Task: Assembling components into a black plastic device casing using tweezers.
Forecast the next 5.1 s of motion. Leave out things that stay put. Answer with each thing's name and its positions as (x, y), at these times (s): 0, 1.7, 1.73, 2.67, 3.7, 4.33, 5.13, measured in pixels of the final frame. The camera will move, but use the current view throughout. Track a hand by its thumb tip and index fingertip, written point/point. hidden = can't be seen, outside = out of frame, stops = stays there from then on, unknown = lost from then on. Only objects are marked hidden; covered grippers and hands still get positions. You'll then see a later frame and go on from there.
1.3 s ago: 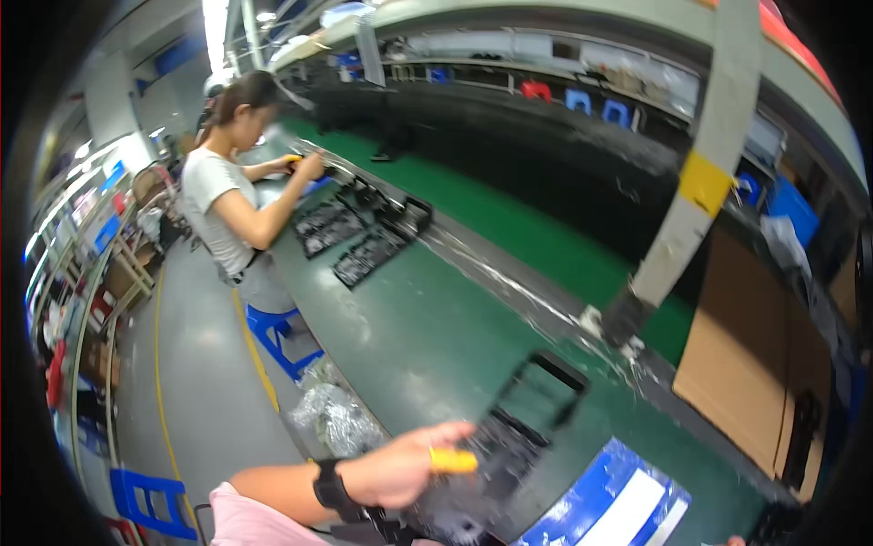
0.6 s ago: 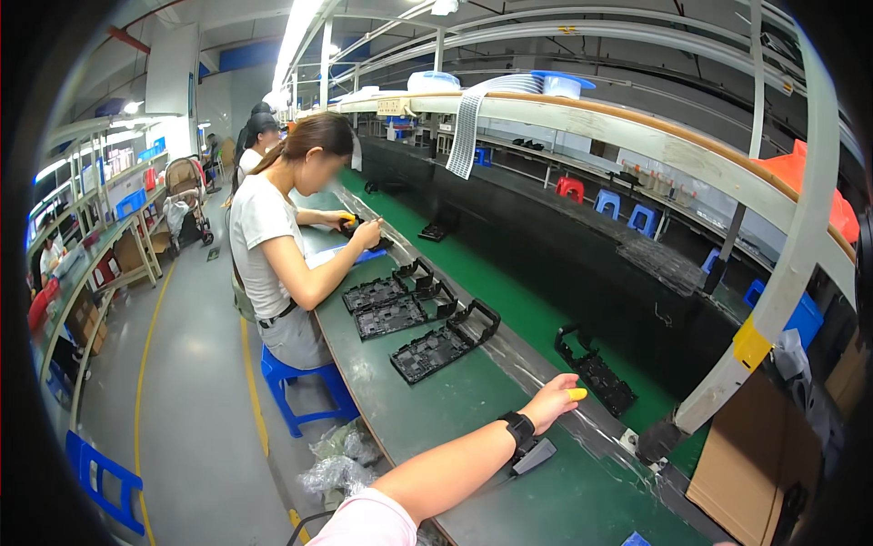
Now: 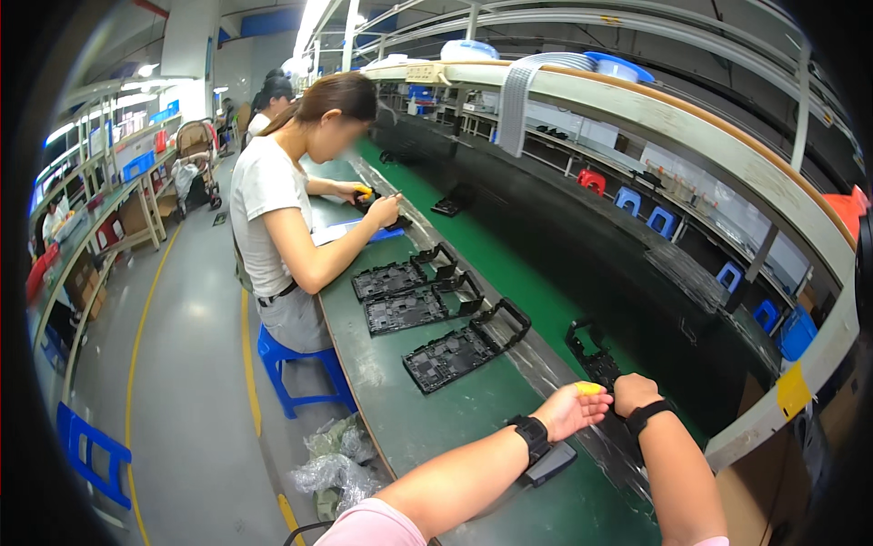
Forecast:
black plastic casing: (597, 359) (610, 360) (609, 359) outside (645, 447) (677, 369) hidden
left hand: (595, 386)/(604, 391) (610, 399)/(613, 412) (610, 401)/(614, 414) (609, 427)/(610, 436) (635, 443)/(648, 438) (628, 396)/(632, 386) outside
right hand: (623, 399)/(623, 396) (618, 362)/(627, 364) (616, 361)/(625, 363) outside unknown

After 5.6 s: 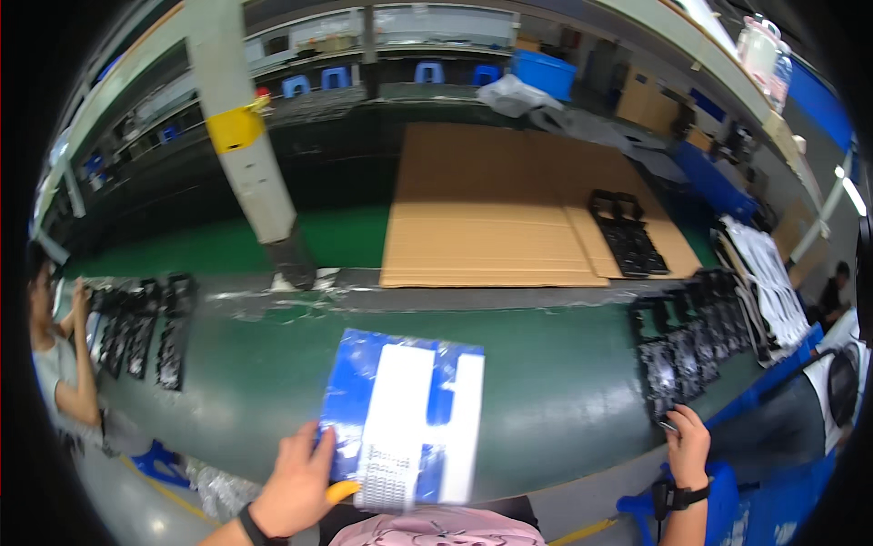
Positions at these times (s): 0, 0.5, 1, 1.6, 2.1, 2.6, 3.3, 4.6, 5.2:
black plastic casing: (656, 362) (664, 351) (406, 396) (344, 302) (352, 316) (353, 323) (408, 356) (390, 342) (357, 329)
metal tweezers: (668, 427) (615, 455) (493, 493) (550, 424) (474, 424) (471, 419) (465, 402) (490, 387) (479, 416)
blue board with sticker sheet: (402, 420) (428, 406) stops
left hand: (353, 486)/(331, 435) (198, 376)/(180, 353) (392, 427)/(396, 392) (309, 315)/(318, 284) (305, 321)/(319, 292) (318, 331)/(323, 300) (373, 359)/(382, 332) (374, 398)/(364, 316) (308, 338)/(313, 308)
right hand: (676, 433)/(677, 416) (673, 419)/(672, 409) (437, 529)/(419, 513) (487, 434)/(474, 429) (466, 408)/(440, 421) (439, 426)/(445, 412) (446, 410)/(453, 382) (466, 390)/(475, 367) (466, 416)/(475, 403)

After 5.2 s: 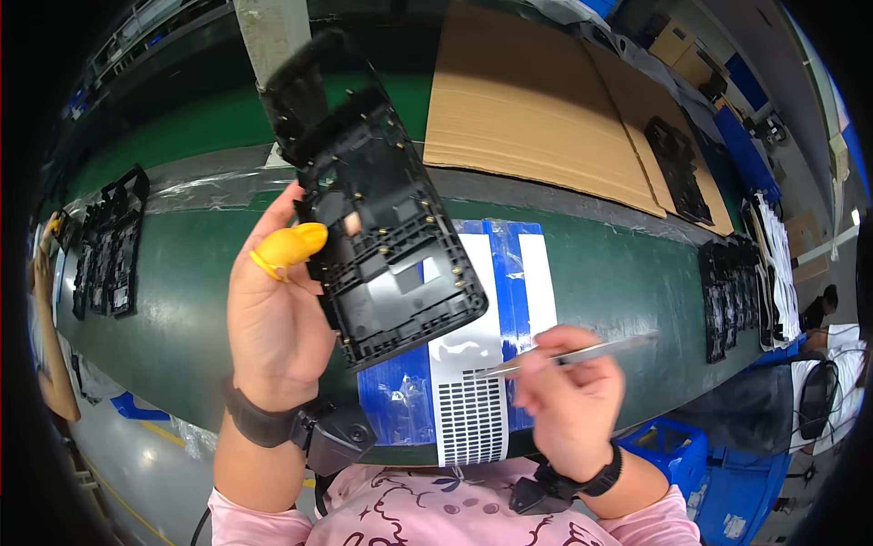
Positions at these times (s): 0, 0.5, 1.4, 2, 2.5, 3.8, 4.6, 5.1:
black plastic casing: (375, 218) (395, 246) (486, 273) (479, 269) (478, 270) hidden hidden hidden
black plastic casing: (712, 303) (712, 303) (712, 303) (712, 303) (712, 303) (712, 303) (674, 269) (460, 240)
metal tweezers: (566, 358) (545, 362) (576, 327) (569, 324) (573, 327) (711, 381) (714, 424) (586, 352)
left hand: (308, 231)/(315, 182) (305, 245)/(349, 165) (441, 293)/(455, 229) (431, 282)/(448, 227) (451, 310)/(444, 227) (563, 340)/(559, 316) (690, 250)/(677, 228) (401, 206)/(431, 196)
right hand: (550, 358)/(558, 339) (492, 369)/(495, 354) (545, 331)/(552, 299) (539, 329)/(545, 296) (535, 330)/(540, 301) (713, 382)/(711, 364) (714, 424)/(710, 411) (551, 359)/(554, 342)

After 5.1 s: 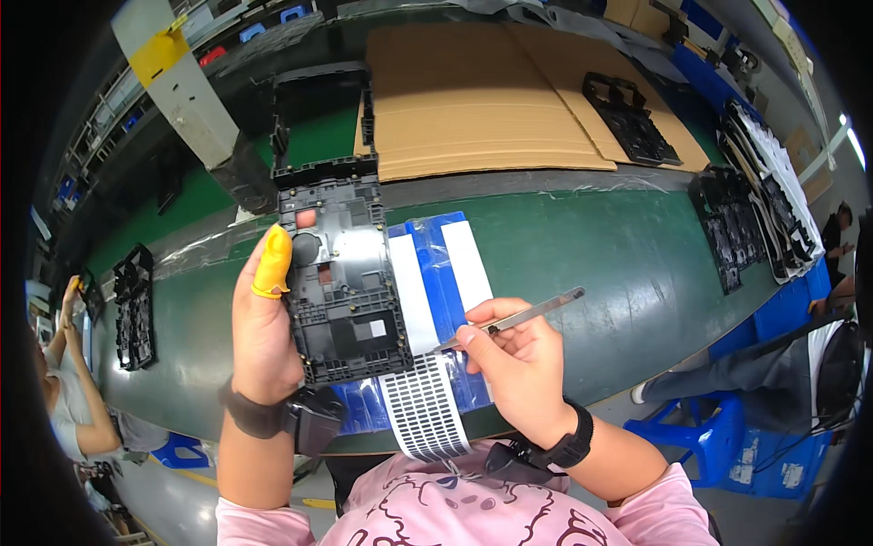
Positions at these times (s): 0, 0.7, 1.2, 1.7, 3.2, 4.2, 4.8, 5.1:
black plastic casing: (337, 246) (328, 253) (398, 285) (394, 281) (338, 258) (406, 292) (409, 294) (336, 371)
metal tweezers: (507, 322) (503, 319) (475, 332) (466, 333) (512, 325) (463, 312) (468, 308) (655, 264)
left hand: (281, 234)/(316, 219) (288, 260)/(317, 233) (337, 282)/(377, 267) (335, 285)/(370, 264) (303, 272)/(308, 241) (334, 288)/(375, 262) (380, 330)/(372, 265) (282, 397)/(302, 344)
right hand: (467, 334)/(473, 318) (471, 329)/(473, 318) (443, 348)/(447, 320) (434, 348)/(436, 323) (488, 329)/(492, 309) (432, 323)/(438, 299) (441, 315)/(444, 294) (665, 258)/(651, 247)

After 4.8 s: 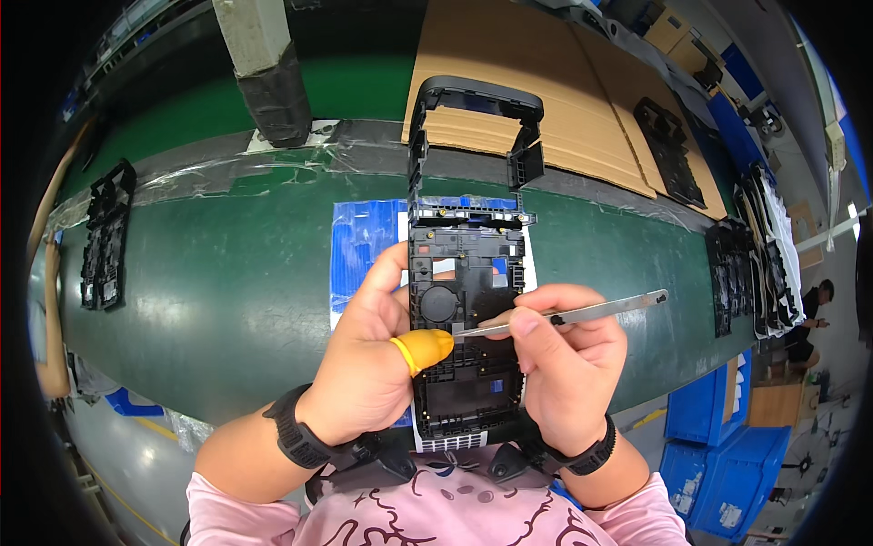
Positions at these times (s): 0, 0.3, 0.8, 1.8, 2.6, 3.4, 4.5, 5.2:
black plastic casing: (467, 280) (371, 361) (227, 101) hidden hidden hidden hidden hidden
black plastic casing: (664, 153) (664, 153) (664, 153) (673, 147) (372, 240) (408, 262) (417, 262) (313, 221)
metal tweezers: (562, 317) (698, 302) (706, 337) (680, 372) (552, 333) (553, 366) (534, 358) (531, 343)
left hand: (455, 325)/(451, 242) (312, 397)/(331, 321) (158, 133)/(171, 134) (655, 138)/(647, 138) (289, 230)/(312, 182) (374, 266)/(392, 228) (421, 355)/(394, 238) (193, 268)/(245, 178)
right hand: (531, 318)/(535, 295) (708, 299)/(698, 287) (711, 334)/(707, 317) (666, 354)/(670, 351) (512, 341)/(508, 329) (534, 364)/(545, 342) (483, 367)/(486, 341) (500, 342)/(501, 329)

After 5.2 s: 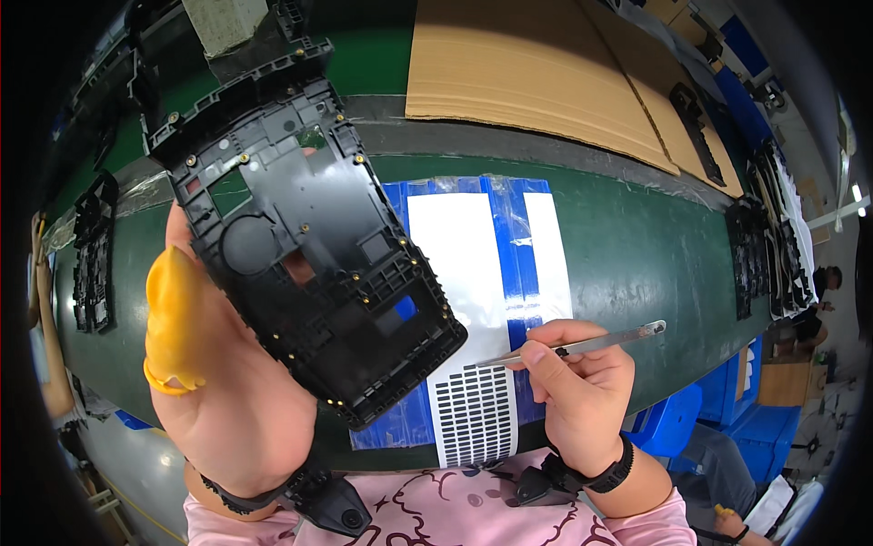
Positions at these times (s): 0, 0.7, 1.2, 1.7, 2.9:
black plastic casing: (293, 225) (444, 288) (463, 296) (460, 294) (264, 376)
metal tweezers: (570, 348) (614, 380) (584, 369) (587, 369) (707, 372)
left hand: (147, 307)/(205, 175) (358, 296)/(394, 236) (390, 329)/(416, 252) (391, 344)/(403, 254) (206, 396)/(230, 345)
right hand: (535, 349)/(535, 333) (592, 383)/(594, 349) (539, 379)/(543, 342) (532, 381)/(538, 344) (709, 374)/(706, 358)

